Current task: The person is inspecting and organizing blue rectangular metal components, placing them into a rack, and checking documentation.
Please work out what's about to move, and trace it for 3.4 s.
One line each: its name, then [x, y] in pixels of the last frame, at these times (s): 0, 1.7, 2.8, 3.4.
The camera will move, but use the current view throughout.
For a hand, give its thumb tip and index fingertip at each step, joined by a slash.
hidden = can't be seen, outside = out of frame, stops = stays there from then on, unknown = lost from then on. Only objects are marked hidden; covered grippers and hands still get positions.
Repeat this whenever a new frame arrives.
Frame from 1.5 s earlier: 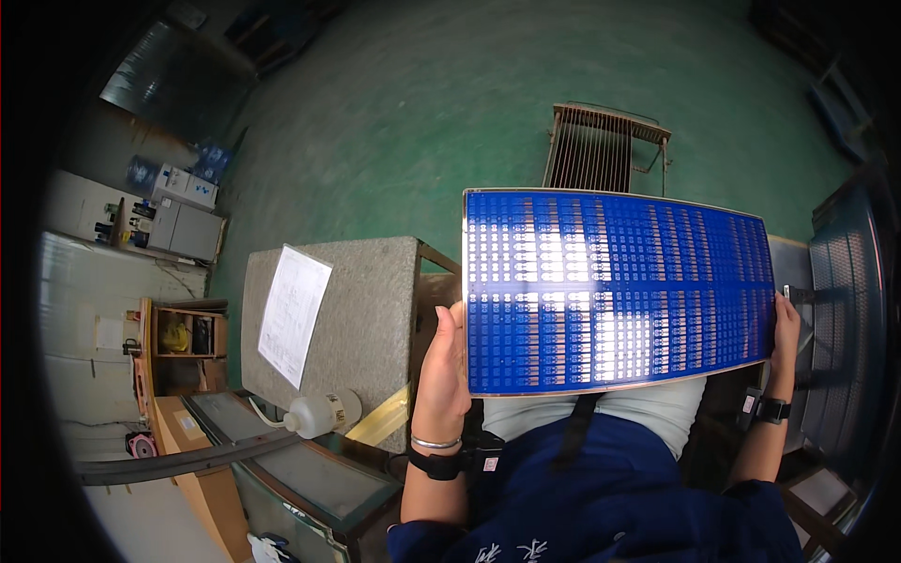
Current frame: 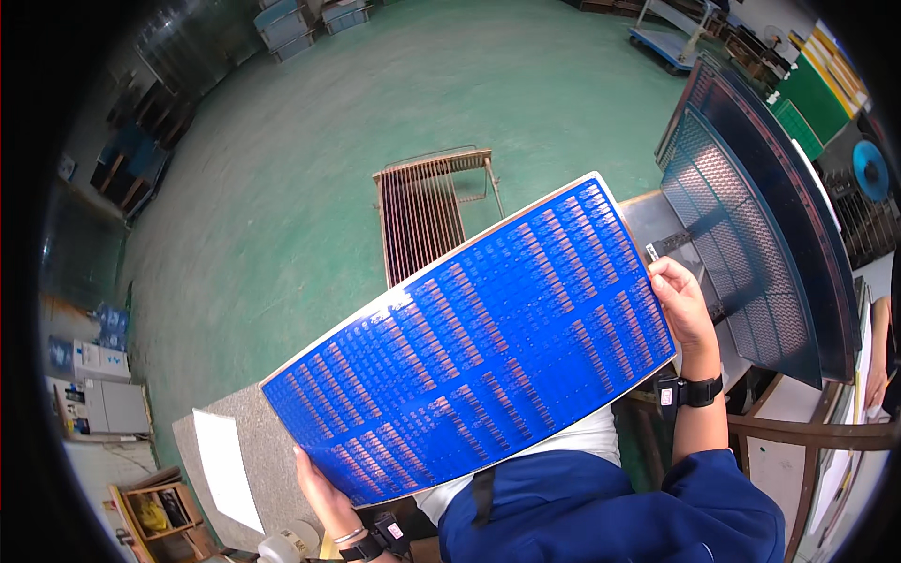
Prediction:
blue circuit board panel: [476, 358] [477, 301] [491, 210] [482, 217]
left hand: [294, 449]/[308, 434] [380, 419]/[374, 391] [381, 354]/[382, 353] [378, 354]/[381, 354]
right hand: [655, 276]/[645, 276] [617, 292]/[559, 279] [502, 237]/[503, 219] [490, 236]/[492, 221]

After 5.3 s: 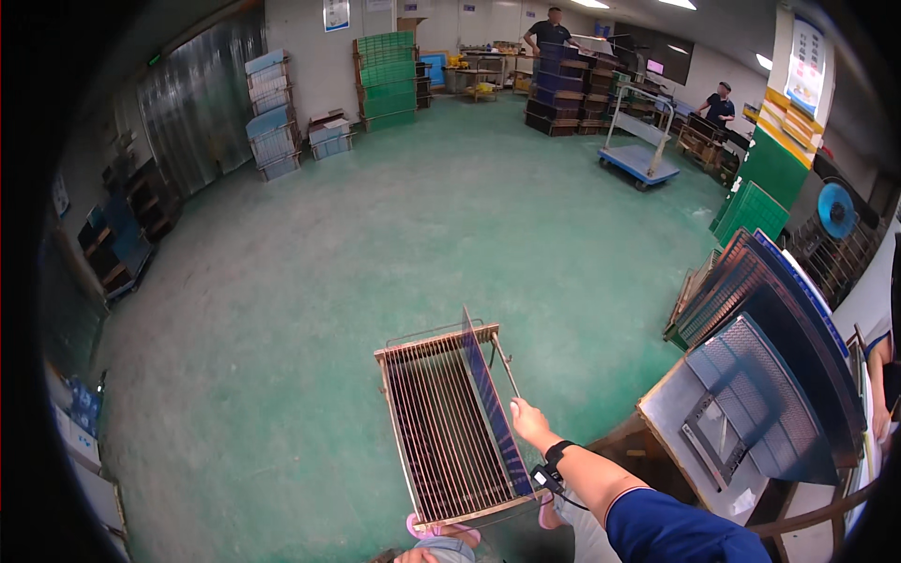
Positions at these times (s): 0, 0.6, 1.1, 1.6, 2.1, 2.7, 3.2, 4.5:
left hand: [425, 555]/[424, 560] [436, 547]/[433, 545] [435, 507]/[447, 502] [541, 498]/[545, 505] [534, 481]/[534, 485] [535, 483]/[535, 486] [524, 468]/[530, 473] [525, 461]/[532, 466]
right hand: [508, 405]/[512, 397] [545, 433]/[547, 434] [555, 431]/[555, 430] [536, 383]/[540, 384] [514, 363]/[522, 371] [520, 364]/[520, 363] [511, 410]/[510, 394] [508, 434]/[508, 420]

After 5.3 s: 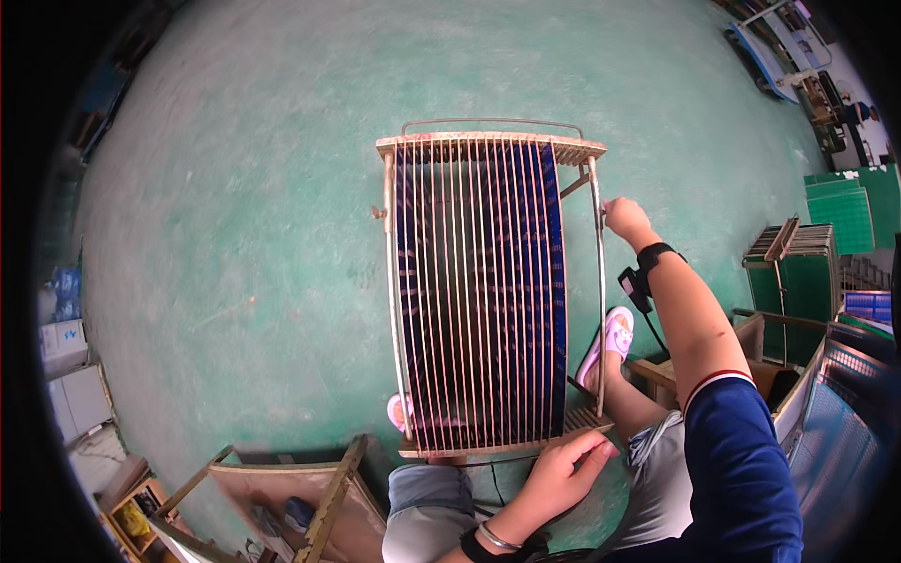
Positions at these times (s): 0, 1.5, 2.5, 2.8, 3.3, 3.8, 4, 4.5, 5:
blue circuit board panel: hidden [630, 343] outside outside outside outside hidden outside outside
left hand: [606, 448]/[605, 450] [549, 442]/[557, 445] outside outside outside outside outside outside outside
right hand: [597, 204]/[606, 214] [680, 412]/[681, 385] outside outside outside outside outside [840, 509]/[853, 478] [803, 526]/[797, 510]

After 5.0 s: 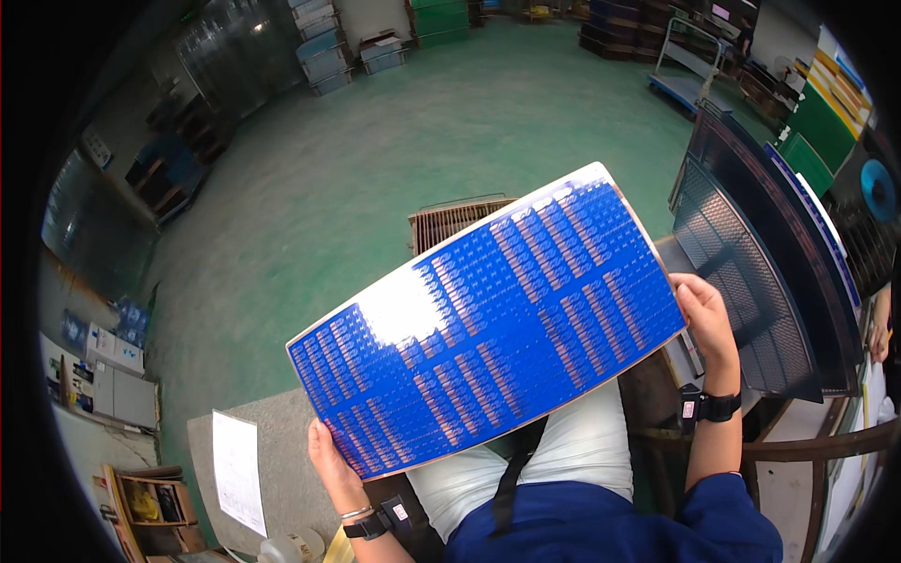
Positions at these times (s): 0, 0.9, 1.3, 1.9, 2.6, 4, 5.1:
blue circuit board panel: [489, 334] [486, 313] [508, 336] [473, 314] [445, 323] [483, 304] [496, 338]
left hand: [319, 421]/[330, 415] [288, 435]/[291, 424] [295, 403]/[282, 375] [305, 393]/[321, 355] [419, 409]/[410, 380] [364, 414]/[397, 386] [344, 426]/[355, 419]
right hand: [683, 284]/[665, 280] [673, 272]/[666, 262] [656, 271]/[642, 260] [627, 291]/[608, 283] [610, 323]/[588, 319] [572, 331]/[549, 317] [699, 298]/[686, 277]

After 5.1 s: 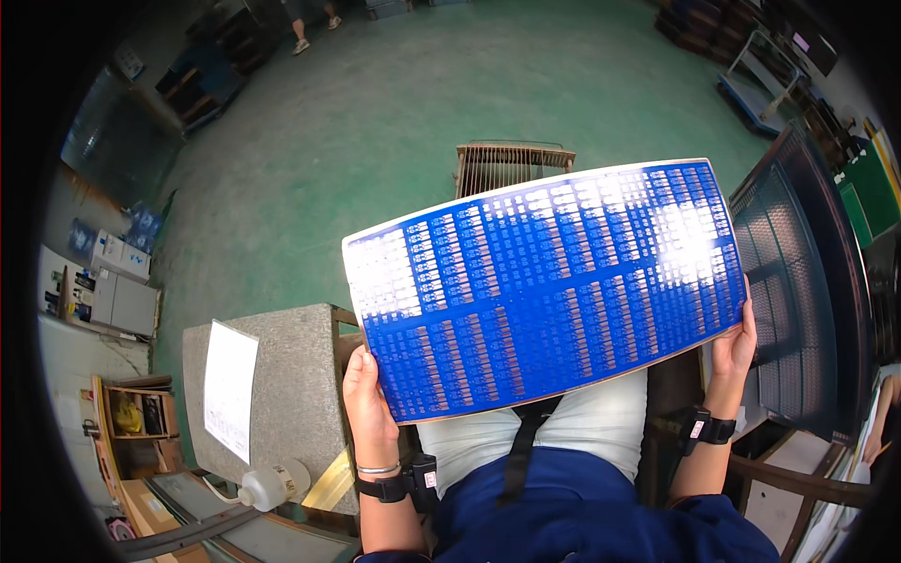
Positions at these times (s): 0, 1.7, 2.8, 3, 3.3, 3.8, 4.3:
blue circuit board panel: [556, 286] [557, 287] [567, 315] [573, 310] [562, 303] [552, 300] [553, 305]
left hand: [366, 354]/[379, 347] [330, 360]/[345, 355] [350, 358]/[374, 327] [385, 364]/[394, 333] [385, 360]/[391, 329] [366, 361]/[387, 321] [374, 361]/[400, 331]
right hand: [747, 300]/[740, 276] [732, 314]/[715, 293] [741, 288]/[729, 272] [730, 305]/[717, 292] [734, 306]/[719, 289] [730, 311]/[718, 296] [726, 314]/[715, 299]

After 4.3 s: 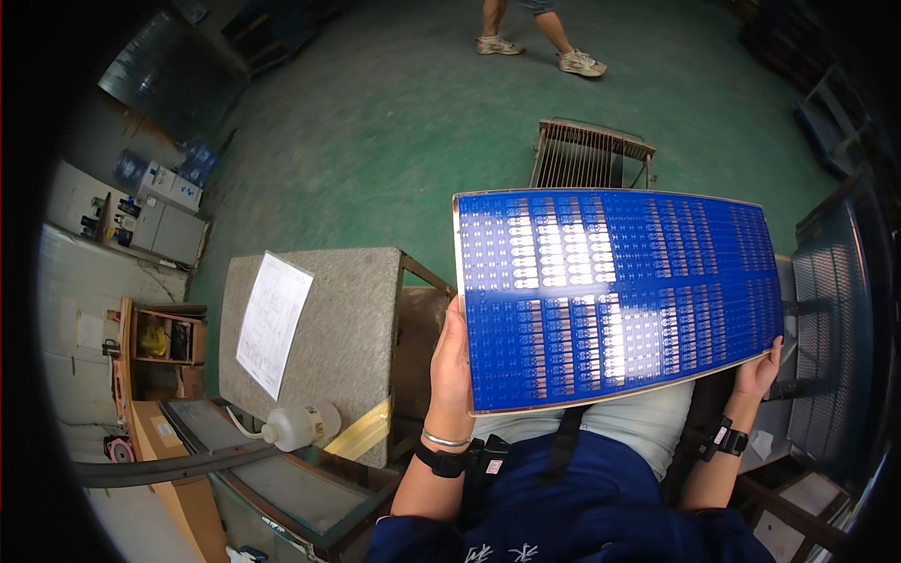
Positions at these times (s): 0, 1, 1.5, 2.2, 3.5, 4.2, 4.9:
blue circuit board panel: [629, 289] [626, 284] [641, 280] [647, 277] [627, 295] [655, 323] [643, 318]
left hand: [450, 309]/[480, 285] [431, 310]/[445, 293] [408, 316]/[423, 302] [413, 317]/[429, 311] [372, 314]/[389, 305] [433, 316]/[431, 292] [476, 330]/[493, 324]
right hand: [777, 338]/[770, 321] [779, 336]/[774, 314] [777, 343]/[778, 305] [771, 347]/[772, 311] [782, 331]/[777, 313] [805, 316]/[781, 295] [768, 312]/[757, 290]

